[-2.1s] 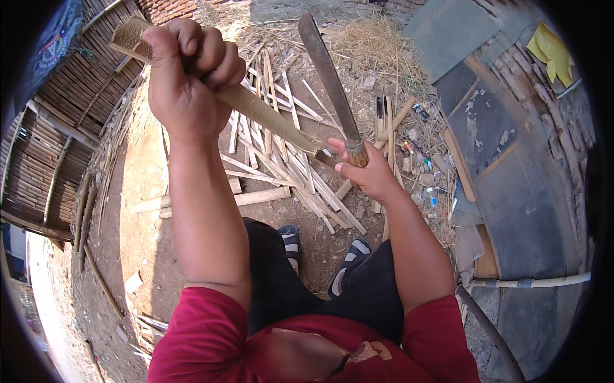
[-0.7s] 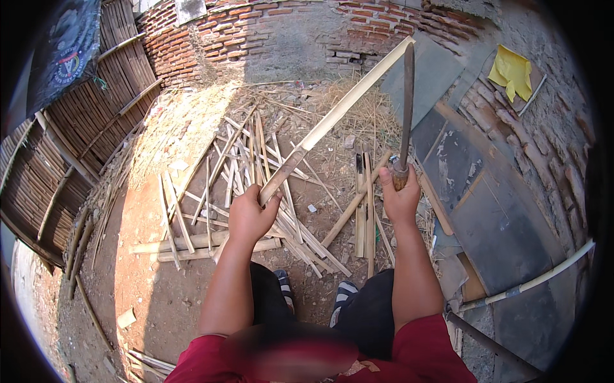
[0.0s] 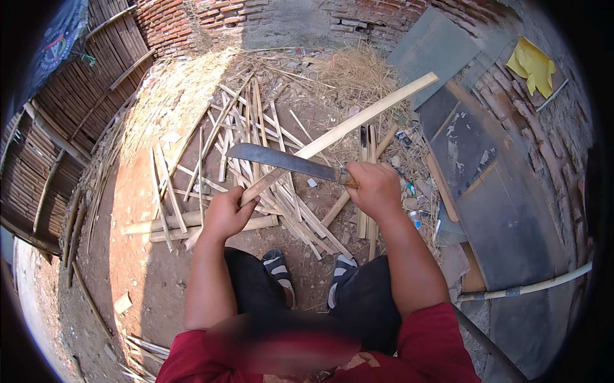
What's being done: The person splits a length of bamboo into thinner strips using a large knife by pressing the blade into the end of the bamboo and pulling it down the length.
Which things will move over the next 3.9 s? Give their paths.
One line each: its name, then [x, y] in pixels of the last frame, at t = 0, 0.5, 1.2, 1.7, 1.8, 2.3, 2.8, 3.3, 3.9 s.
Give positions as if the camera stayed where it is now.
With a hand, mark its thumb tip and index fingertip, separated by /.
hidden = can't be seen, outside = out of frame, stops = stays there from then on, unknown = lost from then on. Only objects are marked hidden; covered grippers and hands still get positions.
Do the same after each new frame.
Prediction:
large knife with wooden handle: [293, 164] [319, 155] [358, 124] [364, 125] [315, 162] [332, 149] [311, 163] [297, 180] [303, 170]
long split bamboo strip: [311, 149] [332, 154] [317, 155] [311, 150] [314, 149] [310, 157] [318, 155] [323, 166] [315, 153]
left hand: [253, 201]/[238, 207] [261, 208]/[243, 213] [251, 214]/[238, 219] [244, 207]/[233, 207] [246, 205]/[235, 206] [244, 205]/[235, 205] [253, 206]/[242, 207] [267, 213]/[253, 216] [267, 206]/[255, 208]
right hand: [353, 183]/[357, 170] [375, 185]/[384, 175] [385, 174]/[392, 165] [387, 175]/[397, 169] [369, 190]/[378, 180] [376, 188]/[381, 175] [363, 194]/[369, 183] [354, 199]/[358, 186] [355, 193]/[360, 183]

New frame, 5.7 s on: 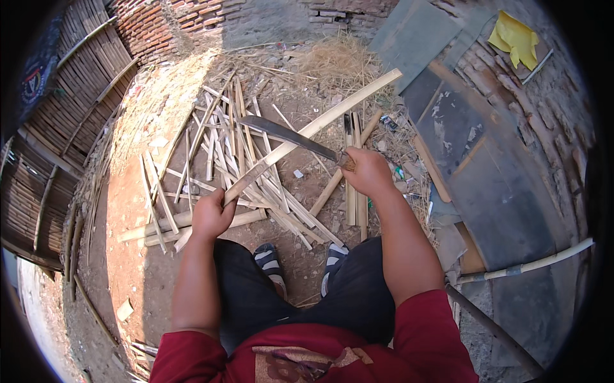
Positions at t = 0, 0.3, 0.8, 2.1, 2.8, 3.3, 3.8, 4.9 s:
large knife with wooden handle: [297, 139] [321, 123] [305, 132] [291, 144] [307, 124] [338, 99] [329, 105] [317, 114]
long split bamboo strip: [285, 148] [287, 145] [287, 148] [276, 161] [262, 166] [249, 182] [246, 175] [255, 176]
left hand: [236, 199]/[224, 204] [235, 200]/[224, 206] [235, 202]/[226, 205] [221, 223]/[210, 230] [201, 248]/[191, 254] [195, 277]/[185, 285] [190, 276]/[180, 284] [196, 241]/[177, 247]
right hand: [349, 168]/[351, 160] [357, 160]/[361, 150] [350, 166]/[353, 153] [348, 172]/[346, 160] [347, 170]/[348, 152] [357, 153]/[365, 144] [357, 158]/[361, 141] [346, 166]/[351, 152]

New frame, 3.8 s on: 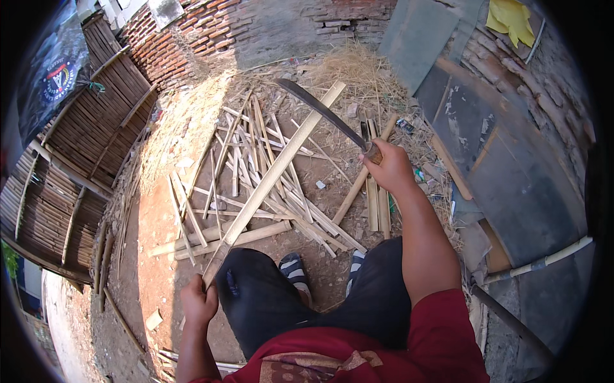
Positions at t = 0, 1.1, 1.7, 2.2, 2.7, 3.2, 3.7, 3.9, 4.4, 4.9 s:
large knife with wooden handle: [331, 116] [320, 126] [300, 140] [274, 187] [271, 203] [275, 200] [301, 149] [351, 109] [328, 122] [310, 130]
long split bamboo strip: [263, 189] [270, 188] [276, 189] [286, 180] [282, 182] [288, 186] [271, 197] [254, 195] [271, 195] [264, 190]
left hand: [213, 283]/[203, 290] [217, 250]/[201, 255] [219, 260]/[203, 264] [231, 257]/[214, 266] [230, 260]/[214, 273] [226, 267]/[210, 278] [212, 276]/[199, 288] [202, 279]/[192, 291] [212, 275]/[201, 287] [208, 270]/[211, 288]
right hand: [363, 163]/[366, 147] [353, 171]/[356, 158] [342, 177]/[347, 163] [339, 194]/[336, 179] [332, 195]/[328, 181] [341, 191]/[339, 177] [351, 179]/[351, 161] [365, 158]/[374, 146] [357, 168]/[359, 153] [354, 169]/[358, 151]

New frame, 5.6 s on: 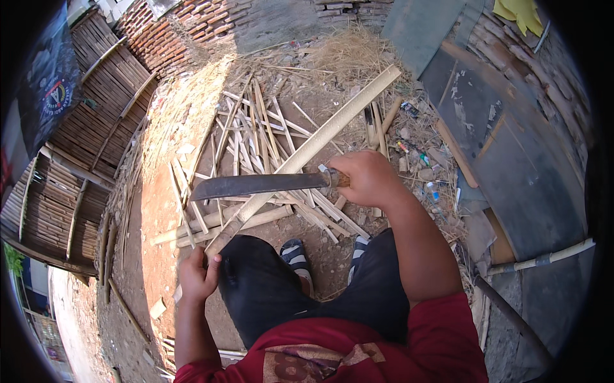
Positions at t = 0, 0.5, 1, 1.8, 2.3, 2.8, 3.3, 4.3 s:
large knife with wooden handle: [271, 183] [318, 107] [346, 86] [436, 65] [293, 161] [284, 162] [283, 161] [282, 171]
long split bamboo strip: [286, 170] [272, 164] [269, 164] [320, 145] [303, 149] [307, 148] [313, 147] [311, 152]
left hand: [217, 254]/[203, 265] [219, 241]/[205, 254] [222, 234]/[207, 246] [263, 193]/[251, 197] [280, 197]/[262, 201] [286, 195]/[268, 197] [286, 196]/[267, 198] [278, 185]/[270, 188]
right hand: [339, 181]/[338, 165] [349, 156]/[354, 142] [354, 149]/[359, 148] [406, 116]/[409, 116] [350, 174]/[349, 162] [339, 172]/[342, 162] stops

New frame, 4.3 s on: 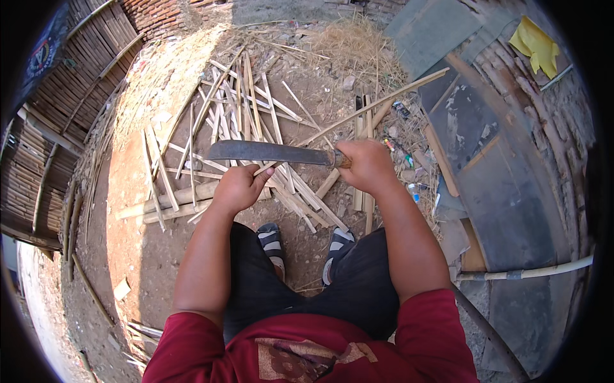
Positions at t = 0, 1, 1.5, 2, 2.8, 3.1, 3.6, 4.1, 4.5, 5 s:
large knife with wooden handle: [278, 153] [343, 101] [291, 133] [292, 137] [286, 156] [261, 211] [255, 216] [250, 190] [253, 188] [327, 101]
long split bamboo strip: [312, 138] [310, 142] [281, 137] [265, 177] [275, 200] [277, 203] [273, 193] [264, 184] [266, 187] [265, 189]
left hand: [272, 169]/[260, 170] [268, 172]/[251, 182] [222, 186]/[210, 201] [213, 271]/[209, 286] [214, 290]/[210, 301] [215, 288]/[211, 299] stops
right hand: [343, 162]/[348, 151] [366, 150]/[372, 136] [350, 162]/[353, 143] [340, 176]/[340, 159] [337, 185]/[339, 169] [322, 197]/[322, 179] [320, 203]/[324, 188] [314, 197]/[313, 181] [317, 190]/[314, 173] [344, 153]/[346, 142]

